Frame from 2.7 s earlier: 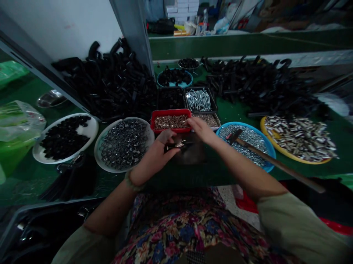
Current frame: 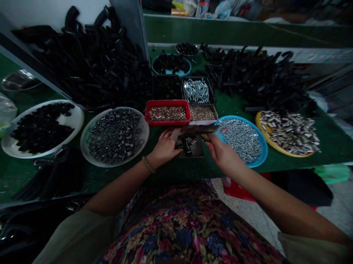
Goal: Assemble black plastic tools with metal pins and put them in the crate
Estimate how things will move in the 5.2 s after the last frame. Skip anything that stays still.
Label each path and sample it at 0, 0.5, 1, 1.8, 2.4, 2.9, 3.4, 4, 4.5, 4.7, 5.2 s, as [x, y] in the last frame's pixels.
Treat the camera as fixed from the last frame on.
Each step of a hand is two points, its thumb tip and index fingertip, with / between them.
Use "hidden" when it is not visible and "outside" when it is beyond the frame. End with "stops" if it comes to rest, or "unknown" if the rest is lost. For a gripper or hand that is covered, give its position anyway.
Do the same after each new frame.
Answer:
wooden-handled hammer: [210, 143] [255, 149] [256, 151] [258, 155] [258, 155] [258, 155] [259, 155] [259, 156] [217, 144] [209, 141] [223, 137]
left hand: [182, 150]/[182, 131] [187, 142]/[193, 137] [196, 117]/[193, 118] [203, 108]/[205, 110] [185, 141]/[187, 141] [185, 142]/[183, 141] [185, 143]/[183, 142] [183, 147]/[186, 143] [183, 150]/[186, 143] [182, 151]/[186, 143] [175, 134]/[174, 123]
right hand: [205, 145]/[199, 136] [242, 142]/[244, 135] [205, 113]/[205, 112] [195, 134]/[195, 135] [193, 139]/[191, 140] [202, 137]/[198, 130] [239, 147]/[235, 141] [243, 147]/[241, 140] [219, 149]/[215, 137] [212, 144]/[207, 132] [222, 146]/[221, 128]

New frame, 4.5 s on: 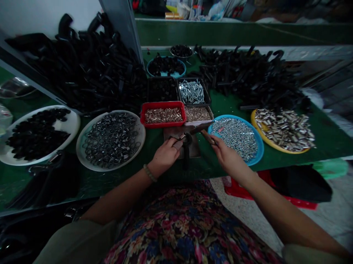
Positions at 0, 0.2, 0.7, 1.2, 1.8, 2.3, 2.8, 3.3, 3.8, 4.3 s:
wooden-handled hammer: [212, 144] [204, 142] [217, 137] [219, 142] [223, 147] [219, 149] [218, 149] [214, 151] [250, 153] hidden
left hand: [180, 151]/[183, 144] [179, 152]/[183, 144] [171, 136]/[169, 124] [196, 113]/[196, 115] [196, 110]/[198, 111] [184, 141]/[185, 141] [183, 145]/[184, 143] [183, 147]/[185, 145] [182, 147]/[183, 145] [182, 149]/[183, 147]
right hand: [215, 149]/[210, 137] [208, 144]/[203, 132] [217, 146]/[215, 128] [220, 150]/[218, 137] [222, 154]/[220, 144] [217, 154]/[213, 144] [216, 155]/[212, 146] [212, 157]/[209, 147] [244, 153]/[248, 143] [223, 131]/[222, 131]

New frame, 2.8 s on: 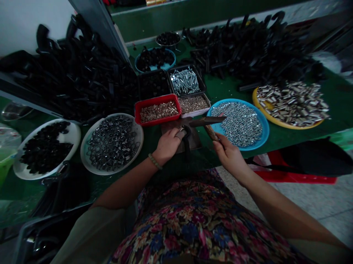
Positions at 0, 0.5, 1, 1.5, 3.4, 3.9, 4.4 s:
wooden-handled hammer: [215, 136] [210, 140] [251, 135] hidden [223, 122] stops
left hand: [181, 138]/[182, 135] [181, 140]/[183, 137] [180, 140]/[181, 137] [180, 142]/[181, 140] [40, 140]/[42, 137] [60, 139]/[61, 136] [55, 128]/[51, 120]
right hand: [214, 143]/[210, 134] [210, 145]/[206, 136] [245, 135]/[249, 125] [221, 116]/[221, 116] unknown

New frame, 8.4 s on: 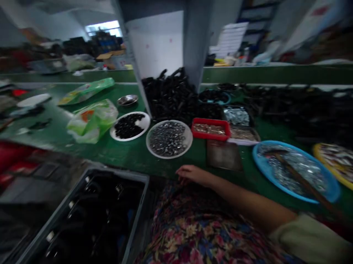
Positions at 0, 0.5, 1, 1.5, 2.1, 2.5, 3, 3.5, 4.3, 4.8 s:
silver bolt: hidden hidden hidden [253, 120] [238, 138] [229, 150] [224, 153] [225, 156] [317, 177] [313, 174]
small black plastic knob: hidden hidden hidden hidden [238, 136] [233, 152] [227, 156] hidden hidden [313, 181]
right hand: [177, 173]/[178, 175] [232, 128]/[231, 131] [234, 117]/[236, 116] [254, 123]/[253, 120] [240, 143]/[241, 137] [239, 147]/[236, 153] [230, 156]/[227, 155] [234, 167]/[226, 161] [322, 182]/[321, 178] [315, 182]/[317, 179]

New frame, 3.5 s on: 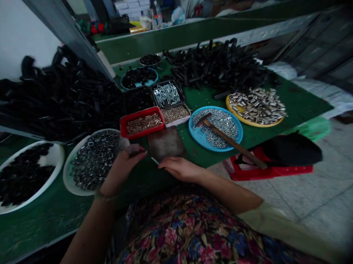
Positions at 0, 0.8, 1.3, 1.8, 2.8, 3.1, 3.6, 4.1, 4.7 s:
silver bolt: [155, 161] [227, 133] [224, 133] [194, 139] [169, 152] [172, 150] [169, 145] [163, 141] [156, 145]
small black plastic knob: hidden hidden [225, 139] [199, 147] [174, 155] [181, 152] [178, 150] [170, 145] [165, 152]
left hand: [144, 153]/[142, 150] [212, 138]/[216, 139] [212, 140]/[215, 140] [189, 133]/[188, 133] [167, 152]/[170, 150] [165, 152]/[169, 149] [157, 154]/[164, 136] [79, 133]/[76, 122] [153, 146]/[151, 141]
right hand: [167, 167]/[158, 167] [230, 136]/[229, 132] [226, 140]/[227, 135] [202, 149]/[198, 144] [184, 159]/[172, 158] [179, 154]/[176, 149] [177, 152]/[176, 147] [171, 146]/[171, 142] [170, 156]/[162, 153]

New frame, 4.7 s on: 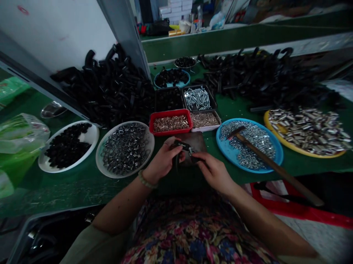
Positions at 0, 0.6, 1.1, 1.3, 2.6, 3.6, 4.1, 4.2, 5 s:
wooden-handled hammer: [266, 158] [266, 158] [266, 158] [266, 158] [266, 158] [266, 158] [266, 158] [266, 158] [240, 150]
silver bolt: [186, 148] [194, 164] [191, 163] [191, 161] hidden hidden hidden hidden hidden
small black plastic knob: [194, 158] [202, 168] [199, 168] [199, 165] hidden hidden hidden hidden hidden
curved black plastic tool body: [178, 149] [189, 162] [186, 159] [185, 158] [186, 150] [191, 151] stops
left hand: [186, 148]/[181, 143] [199, 173]/[194, 155] [198, 169]/[191, 148] [196, 167]/[191, 147] [189, 156]/[191, 138] [192, 158]/[190, 142] [192, 157]/[189, 140] [192, 157]/[189, 140] [192, 157]/[195, 145]
right hand: [199, 163]/[191, 158] [204, 169]/[199, 164] [201, 169]/[199, 165] [200, 167]/[195, 160] [177, 126]/[175, 126] [196, 143]/[197, 145] [210, 143]/[210, 137] [231, 141]/[235, 133] [229, 146]/[227, 137]

